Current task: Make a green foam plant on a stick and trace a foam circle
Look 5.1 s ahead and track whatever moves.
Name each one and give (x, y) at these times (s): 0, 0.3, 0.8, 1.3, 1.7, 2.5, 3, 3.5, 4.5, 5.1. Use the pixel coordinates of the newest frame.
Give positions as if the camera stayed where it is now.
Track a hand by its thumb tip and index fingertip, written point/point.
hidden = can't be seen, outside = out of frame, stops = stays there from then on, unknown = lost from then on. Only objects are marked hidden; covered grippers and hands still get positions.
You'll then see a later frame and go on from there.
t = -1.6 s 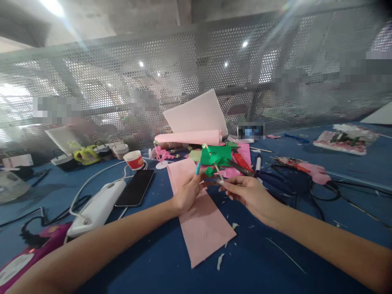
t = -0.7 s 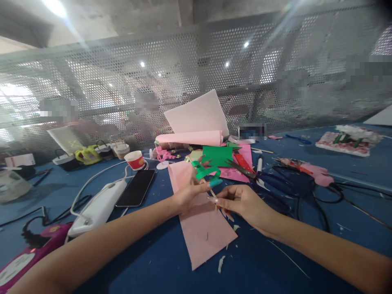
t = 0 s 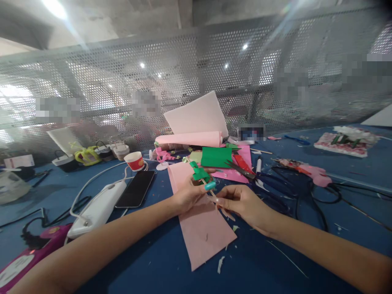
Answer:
green foam spiral plant on a wooden stick: (205, 182) (205, 181) (208, 175) (213, 174) (211, 175) (205, 179) (204, 181) (201, 185) (210, 174) (212, 174)
left hand: (212, 187)/(213, 170) (213, 188)/(211, 178) (206, 185)/(212, 178) (205, 187)/(214, 170) (208, 187)/(211, 176) (210, 185)/(213, 165) (212, 188)/(216, 169) (211, 190)/(217, 165) (209, 184)/(213, 178) (212, 187)/(215, 181)
right hand: (212, 200)/(218, 204) (212, 199)/(218, 203) (217, 195)/(219, 197) (221, 189)/(222, 192) (217, 194)/(221, 198) (213, 201)/(219, 206) (212, 203)/(217, 208) (211, 208)/(214, 213) (218, 192)/(220, 197) (219, 191)/(220, 196)

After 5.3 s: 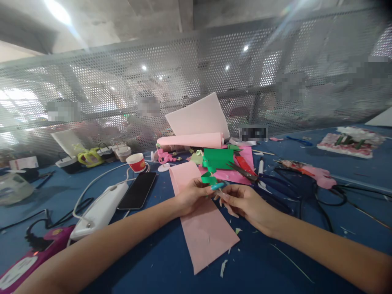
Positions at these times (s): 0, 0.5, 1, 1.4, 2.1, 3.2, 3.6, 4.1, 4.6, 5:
green foam spiral plant on a wooden stick: (211, 178) (212, 179) (211, 178) (206, 174) (218, 181) (226, 188) stops
left hand: (217, 190)/(218, 186) (219, 188)/(216, 187) (217, 187)/(214, 184) (213, 182)/(209, 180) (222, 198)/(223, 194) (230, 208)/(230, 207) (230, 203)/(229, 206) (227, 202)/(229, 203) (229, 208)/(230, 208) (229, 207)/(230, 207)
right hand: (218, 194)/(222, 199) (215, 197)/(219, 201) (213, 201)/(216, 201) (218, 195)/(218, 195) (224, 198)/(223, 179) (228, 186)/(230, 178) (232, 181)/(230, 175) (228, 190)/(226, 176) (226, 194)/(227, 179) (226, 195)/(227, 180)

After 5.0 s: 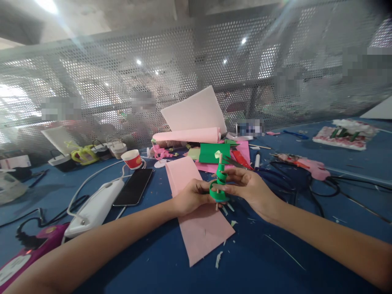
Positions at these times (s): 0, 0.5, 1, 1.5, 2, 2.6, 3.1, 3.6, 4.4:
green foam spiral plant on a wooden stick: (219, 180) (222, 184) (226, 185) (217, 178) (220, 179) (221, 185) (218, 178) (216, 177) (221, 174)
right hand: (220, 189)/(222, 174) (216, 193)/(214, 182) (218, 188)/(221, 175) (221, 187)/(216, 177) (219, 185)/(218, 181) (240, 196)/(207, 189) (224, 180)/(218, 176) (222, 179)/(216, 171) (232, 166)/(220, 168)

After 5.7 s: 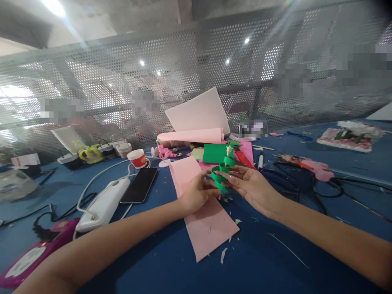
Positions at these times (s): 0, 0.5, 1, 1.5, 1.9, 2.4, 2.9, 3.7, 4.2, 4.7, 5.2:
green foam spiral plant on a wooden stick: (224, 172) (223, 171) (221, 171) (224, 170) (226, 174) (215, 168) (207, 166) (220, 170) (220, 168) (221, 169) (227, 170)
left hand: (226, 193)/(219, 173) (226, 192)/(219, 171) (222, 188)/(211, 164) (225, 190)/(213, 163) (225, 196)/(215, 162) (221, 184)/(207, 159) (221, 183)/(211, 171) (223, 189)/(211, 163) (223, 190)/(214, 163) (223, 190)/(215, 164) (225, 191)/(218, 165)
right hand: (226, 176)/(226, 168) (230, 170)/(225, 168) (229, 172)/(224, 165) (227, 174)/(221, 167) (224, 173)/(212, 173) (225, 174)/(226, 170) (237, 167)/(235, 172) (221, 185)/(228, 183) (225, 181)/(231, 178) (224, 182)/(236, 182) (226, 180)/(234, 178)

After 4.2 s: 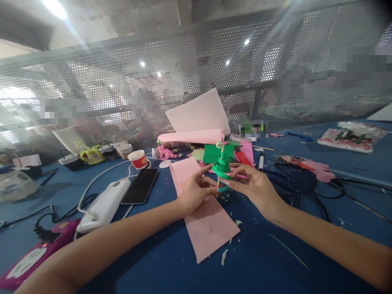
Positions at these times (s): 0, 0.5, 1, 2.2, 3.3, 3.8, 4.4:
green foam spiral plant on a wooden stick: (221, 169) (222, 170) (228, 171) (217, 169) (231, 178) (231, 178) (236, 179)
left hand: (224, 191)/(215, 164) (224, 191)/(216, 165) (226, 193)/(219, 166) (227, 192)/(221, 181) (231, 201)/(223, 172) (230, 198)/(222, 171) (232, 202)/(224, 171)
right hand: (226, 182)/(232, 179) (225, 183)/(237, 183) (227, 181)/(234, 179) (222, 185)/(230, 182) (229, 180)/(228, 167) (230, 177)/(228, 166) (229, 172)/(229, 170)

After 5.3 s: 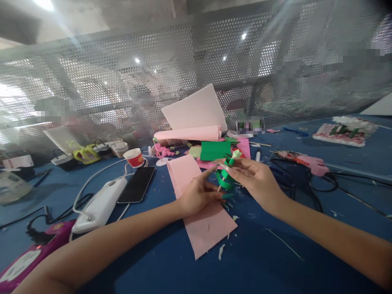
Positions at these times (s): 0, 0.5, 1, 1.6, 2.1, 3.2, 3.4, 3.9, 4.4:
green foam spiral plant on a wooden stick: (227, 173) (215, 163) (218, 165) (223, 168) (223, 169) (222, 170) (216, 165) (209, 161) (213, 163)
left hand: (227, 195)/(218, 166) (222, 185)/(209, 164) (224, 188)/(208, 162) (227, 193)/(212, 163) (227, 193)/(211, 163) (225, 193)/(212, 163) (223, 187)/(210, 162) (220, 183)/(203, 160) (223, 188)/(205, 159)
right hand: (225, 168)/(221, 164) (229, 164)/(225, 160) (221, 174)/(222, 164) (219, 175)/(223, 165) (222, 174)/(229, 164) (220, 175)/(216, 160) (225, 167)/(222, 155) (220, 175)/(231, 167) (218, 175)/(216, 172)

